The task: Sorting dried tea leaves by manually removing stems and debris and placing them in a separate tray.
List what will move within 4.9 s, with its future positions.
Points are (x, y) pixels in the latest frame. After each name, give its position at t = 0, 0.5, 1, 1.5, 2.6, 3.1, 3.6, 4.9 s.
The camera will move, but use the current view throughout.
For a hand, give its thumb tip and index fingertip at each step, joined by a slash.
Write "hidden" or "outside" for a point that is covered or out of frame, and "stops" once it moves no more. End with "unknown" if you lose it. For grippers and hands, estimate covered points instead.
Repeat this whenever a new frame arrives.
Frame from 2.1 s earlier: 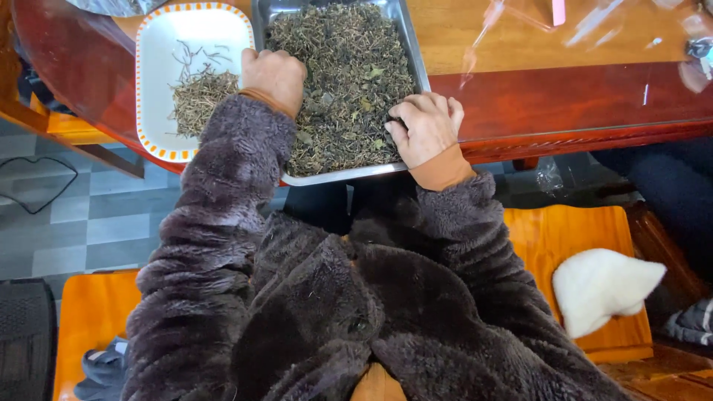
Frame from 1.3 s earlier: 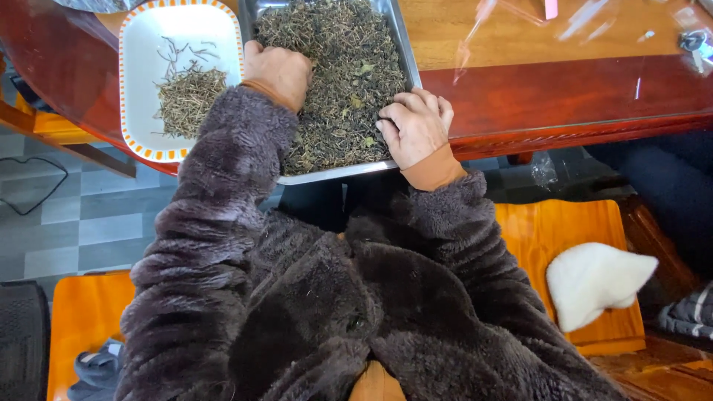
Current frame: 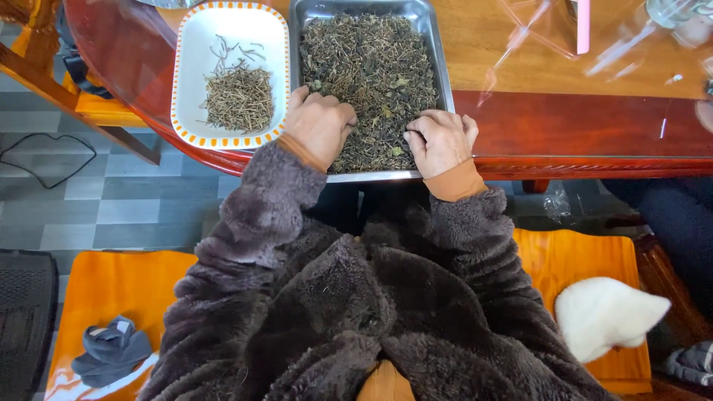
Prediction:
left hand: (346, 130)/(350, 125) (342, 134)/(343, 131) (353, 134)/(355, 127) (347, 137)/(354, 132) (337, 152)/(346, 149) (376, 134)/(380, 113) (381, 136)/(378, 132) (377, 132)/(374, 136)
right hand: (407, 133)/(410, 129) (392, 134)/(392, 135) (366, 146)/(369, 127) (378, 147)/(389, 114) (411, 139)/(405, 146) (403, 131)/(395, 137) (408, 123)/(397, 122) (383, 136)/(380, 138)

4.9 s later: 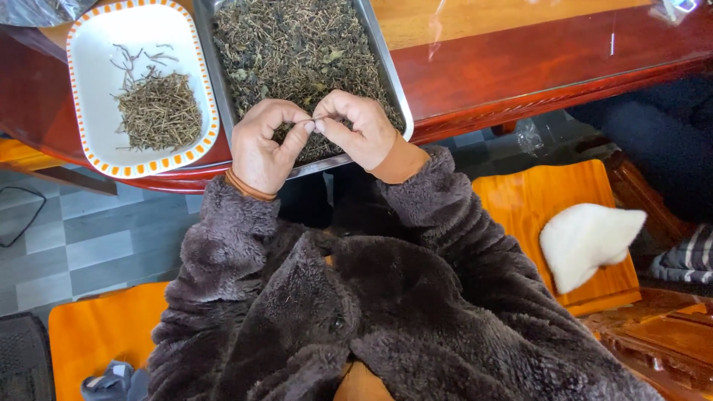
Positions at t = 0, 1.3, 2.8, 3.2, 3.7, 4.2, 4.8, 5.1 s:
left hand: (309, 118)/(307, 122) (160, 105)/(160, 101) (298, 109)/(295, 107) (303, 113)/(298, 113) (279, 109)/(279, 114) (286, 117)/(285, 107) (295, 111)/(293, 98) (290, 110)/(289, 99)
right hand: (317, 120)/(315, 123) (326, 101)/(330, 109) (307, 103)/(308, 109) (306, 107)/(303, 116) (314, 93)/(302, 87) (300, 100)/(297, 101) (296, 99)/(292, 102) (292, 103)/(292, 109)

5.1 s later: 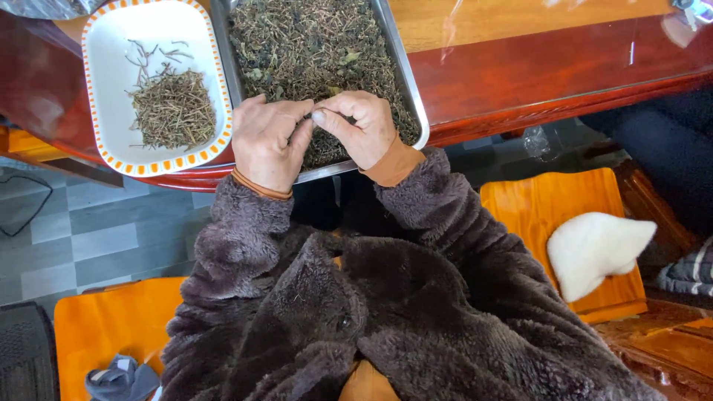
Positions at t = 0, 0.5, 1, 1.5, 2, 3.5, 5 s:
thin dried tea stem: (311, 111) (302, 109) (305, 115) (305, 113) (269, 112) hidden hidden
left hand: (310, 117)/(310, 106) (299, 113)/(300, 105) (305, 117)/(303, 113) (303, 113)/(304, 119) (269, 115)/(264, 124) (326, 95)/(320, 100) (316, 114)/(317, 114)
right hand: (313, 111)/(313, 117) (324, 109)/(323, 93) (311, 119)/(310, 120) (313, 116)/(321, 132) (347, 110)/(346, 98) (380, 111)/(379, 105) (316, 106)/(312, 107)

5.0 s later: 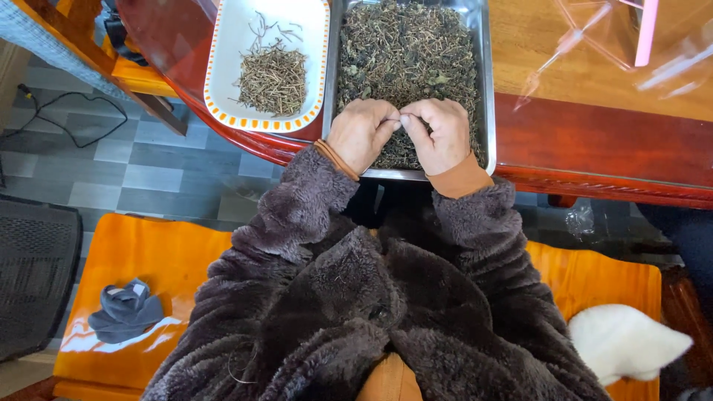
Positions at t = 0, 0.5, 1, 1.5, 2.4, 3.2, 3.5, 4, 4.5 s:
dried tea stem with leaf: (399, 117) (400, 117) (402, 117) (399, 123) (395, 120) (404, 125) (402, 127) (397, 126) (284, 79)
left hand: (397, 123)/(398, 123) (398, 123)/(400, 118) (395, 127)/(400, 103) (393, 131)/(402, 104) (393, 132)/(402, 105) (404, 128)/(405, 127) (402, 127)/(401, 132) (396, 120)/(395, 128) (285, 78)/(282, 75)
right hand: (403, 115)/(399, 115) (405, 112)/(403, 117) (415, 111)/(402, 111) (399, 124)/(399, 119) (397, 123)/(398, 121) (398, 124)/(405, 124) (397, 126)/(406, 130) (394, 133)/(408, 136) (450, 120)/(457, 115)

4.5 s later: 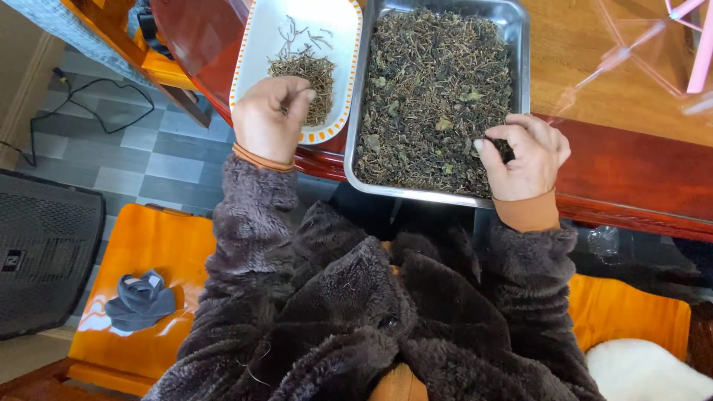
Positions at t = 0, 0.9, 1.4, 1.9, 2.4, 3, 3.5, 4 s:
left hand: (309, 89)/(307, 86) (375, 107)/(378, 107) (424, 122)/(403, 112) (441, 109)/(447, 97) (427, 104)/(430, 103) (434, 124)/(431, 119) (431, 126)/(436, 123) (455, 112)/(479, 78)
right hand: (480, 141)/(487, 137) (461, 157)/(472, 143) (460, 159)/(468, 146) (460, 157)/(467, 145) (458, 160)/(465, 146) (454, 161)/(463, 148) (454, 162)/(464, 143) (442, 149)/(442, 135)

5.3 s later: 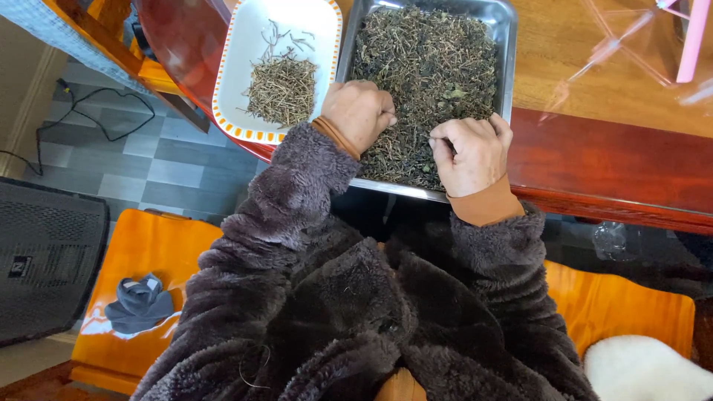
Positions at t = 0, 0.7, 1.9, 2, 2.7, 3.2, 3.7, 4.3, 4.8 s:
small dried tea sprig: hidden hidden hidden hidden (387, 105) (416, 129) (376, 112) hidden hidden
left hand: (392, 115)/(390, 118) (389, 98)/(397, 105) (426, 132)/(407, 130) (427, 131)/(409, 129) (392, 109)/(389, 117) (414, 132)/(409, 131) (369, 104)/(354, 109) (327, 90)/(326, 80) (375, 141)/(377, 132)
right hand: (435, 141)/(434, 136) (434, 135)/(432, 140) (437, 140)/(445, 141) (440, 137)/(446, 139) (443, 135)/(445, 144) (417, 129)/(414, 122) (436, 124)/(434, 127) (440, 123)/(430, 122) (441, 126)/(439, 115)

